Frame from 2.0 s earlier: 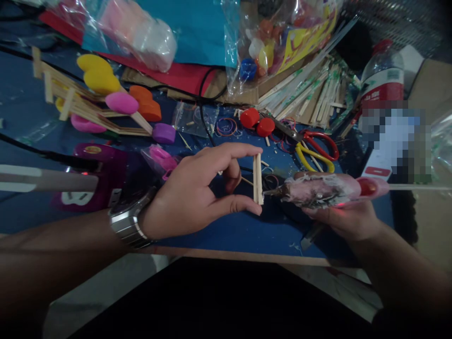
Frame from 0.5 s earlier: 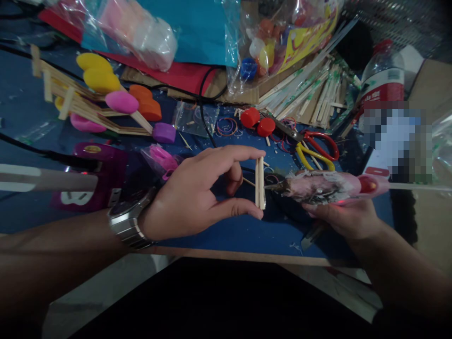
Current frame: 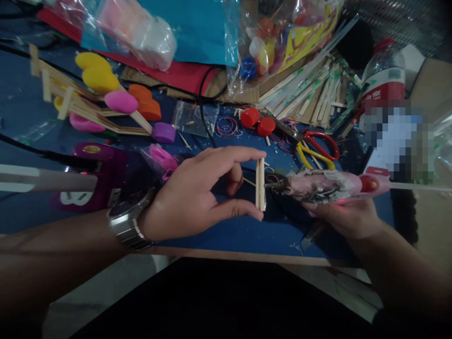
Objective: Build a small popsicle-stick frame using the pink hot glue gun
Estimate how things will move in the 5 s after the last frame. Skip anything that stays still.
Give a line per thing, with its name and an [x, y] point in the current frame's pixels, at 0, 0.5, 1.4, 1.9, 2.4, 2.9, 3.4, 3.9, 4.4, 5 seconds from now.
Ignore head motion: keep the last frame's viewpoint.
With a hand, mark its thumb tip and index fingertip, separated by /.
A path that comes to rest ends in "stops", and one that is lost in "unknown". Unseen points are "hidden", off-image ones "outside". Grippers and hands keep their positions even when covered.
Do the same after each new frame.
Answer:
pink hot glue gun: [329, 186] [330, 185] [330, 180] [331, 177] [332, 177] [332, 179] [333, 180] [333, 182] [333, 187] [332, 191]
small popsicle-stick panel: [261, 185] [261, 187] [262, 191] [262, 194] [263, 194] [263, 193] [263, 193] [263, 191] [263, 189] [262, 187]
left hand: [274, 219]/[266, 158] [272, 225]/[268, 160] [273, 229]/[270, 165] [272, 232]/[274, 168] [271, 232]/[274, 167] [270, 231]/[274, 167] [271, 232]/[272, 166] [271, 233]/[275, 167] [271, 231]/[276, 166] [271, 226]/[275, 160]
right hand: [292, 206]/[290, 190] [294, 203]/[295, 187] [294, 198]/[292, 183] [297, 191]/[291, 180] [296, 193]/[291, 177] [296, 195]/[292, 178] [297, 195]/[294, 179] [295, 199]/[292, 184] [297, 204]/[298, 186] [294, 209]/[293, 192]

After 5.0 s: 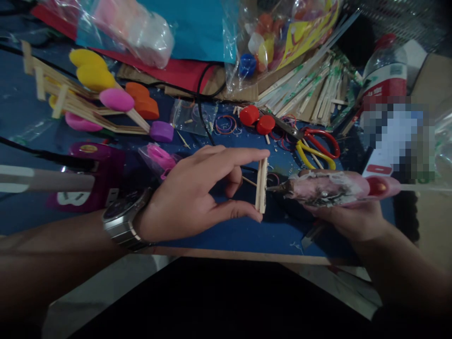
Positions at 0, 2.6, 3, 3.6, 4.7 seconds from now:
pink hot glue gun: [333, 189] [265, 161] [284, 142] [271, 162] [273, 169]
small popsicle-stick panel: [261, 186] [168, 99] [178, 101] [163, 110] hidden
left hand: [271, 225]/[275, 159] [170, 231]/[144, 35] [159, 200]/[112, 33] unknown
right hand: [294, 208]/[294, 190] [267, 182]/[246, 169] [276, 161]/[267, 153] [259, 179]/[268, 164] [268, 185]/[262, 167]

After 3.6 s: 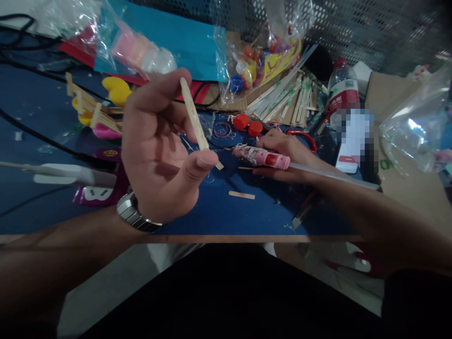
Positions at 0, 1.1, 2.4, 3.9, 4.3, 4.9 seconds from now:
pink hot glue gun: [262, 157] [264, 164] [302, 152] [302, 161] [300, 160] [296, 158]
small popsicle-stick panel: [194, 115] [201, 121] [262, 179] [258, 169] stops
short wooden stick: [249, 169] hidden [263, 156] [261, 169] stops
left hand: [195, 198]/[174, 74] [213, 187]/[186, 80] [262, 211]/[270, 165] [263, 198]/[260, 151] [264, 198]/[261, 152] [264, 196]/[257, 154]
right hand: [253, 172]/[259, 160] [261, 178]/[255, 164] [257, 183]/[256, 171] [254, 193]/[247, 149] unknown

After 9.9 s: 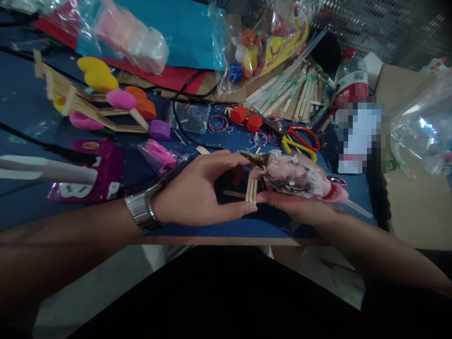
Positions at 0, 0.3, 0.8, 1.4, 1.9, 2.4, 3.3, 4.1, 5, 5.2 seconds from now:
pink hot glue gun: [298, 177] [300, 165] [302, 138] [299, 137] [294, 139] [294, 140] [292, 146] [303, 135] [304, 133] [299, 136]
small popsicle-stick panel: [251, 187] [251, 181] [243, 169] [249, 167] [252, 179] [251, 174] [255, 188] [261, 179] [260, 175] [258, 179]
small popsicle-stick panel: [203, 151] [203, 151] [203, 151] [203, 151] [203, 151] [203, 151] [203, 151] hidden [243, 166] [242, 172]
left hand: [258, 210]/[252, 184] [251, 201]/[253, 168] [248, 193]/[248, 152] [245, 185]/[259, 146] [252, 200]/[254, 163] [249, 192]/[255, 156] [243, 198]/[267, 171] [211, 158]/[227, 143] [234, 171]/[254, 155] [242, 174]/[252, 160]
right hand: [251, 198]/[257, 176] [249, 191]/[263, 179] [262, 172]/[269, 148] [259, 177]/[267, 149] [257, 182]/[266, 148] [259, 181]/[263, 151] [254, 183]/[254, 170] [268, 161]/[270, 137] [265, 161]/[274, 143] [262, 164]/[268, 145]

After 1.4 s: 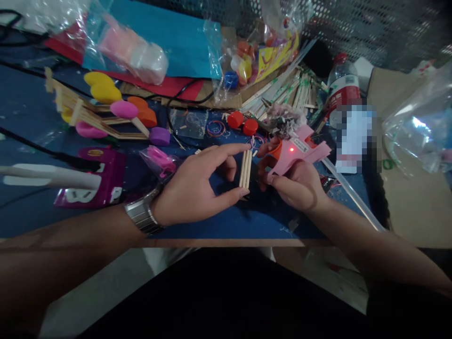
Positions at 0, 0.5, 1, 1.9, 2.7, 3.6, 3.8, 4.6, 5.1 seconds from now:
pink hot glue gun: [292, 139] [287, 141] [288, 142] [286, 148] [295, 138] [297, 136] [292, 139] [285, 146] [299, 134]
small popsicle-stick panel: [246, 169] [249, 181] [248, 176] [252, 189] [258, 180] [257, 177] [255, 181] [252, 182] [255, 176]
small popsicle-stick panel: [199, 154] [199, 154] [199, 154] [199, 154] hidden [240, 168] [239, 174] [243, 180] [249, 169]
left hand: [242, 187]/[254, 150] [250, 201]/[251, 166] [246, 194]/[252, 158] [242, 200]/[263, 173] [209, 161]/[225, 147] [232, 174]/[250, 158] [239, 176]/[249, 162] [245, 185]/[247, 185] [245, 180]/[232, 180]
right hand: [255, 179]/[263, 151] [253, 184]/[262, 151] [256, 183]/[259, 154] [251, 184]/[251, 172] [263, 164]/[265, 140] [261, 163]/[269, 146] [258, 166]/[264, 148] [245, 180]/[257, 170] [258, 170]/[266, 148]

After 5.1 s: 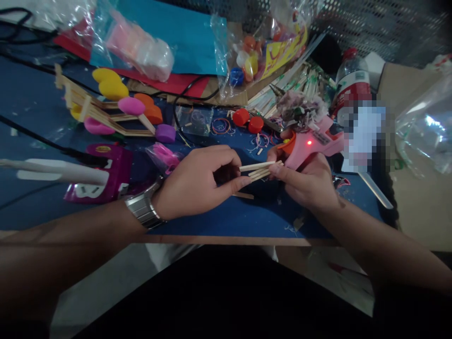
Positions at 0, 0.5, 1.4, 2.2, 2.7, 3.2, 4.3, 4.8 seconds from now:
pink hot glue gun: [308, 131] [302, 136] [312, 135] [313, 137] [318, 135] [318, 139] [311, 145] [296, 151]
small popsicle-stick panel: [261, 174] [259, 179] [263, 181] [263, 177] [261, 174] [260, 174] [259, 174] [259, 188]
small popsicle-stick panel: [256, 167] [254, 170] [238, 161] [245, 171] [240, 165] [241, 163] [239, 157] [243, 168]
left hand: [250, 177]/[237, 177] [248, 175]/[252, 168] [244, 157]/[236, 164] [250, 178]/[245, 176] [246, 174]/[250, 176] [254, 182]/[252, 177] [256, 177]/[250, 172] [258, 186]/[251, 185]
right hand: [265, 167]/[272, 145] [261, 176]/[267, 160] [268, 177]/[273, 150] [263, 178]/[277, 150] [265, 178]/[287, 147] [261, 185]/[280, 151] [259, 188]/[273, 157] [253, 192]/[261, 173]

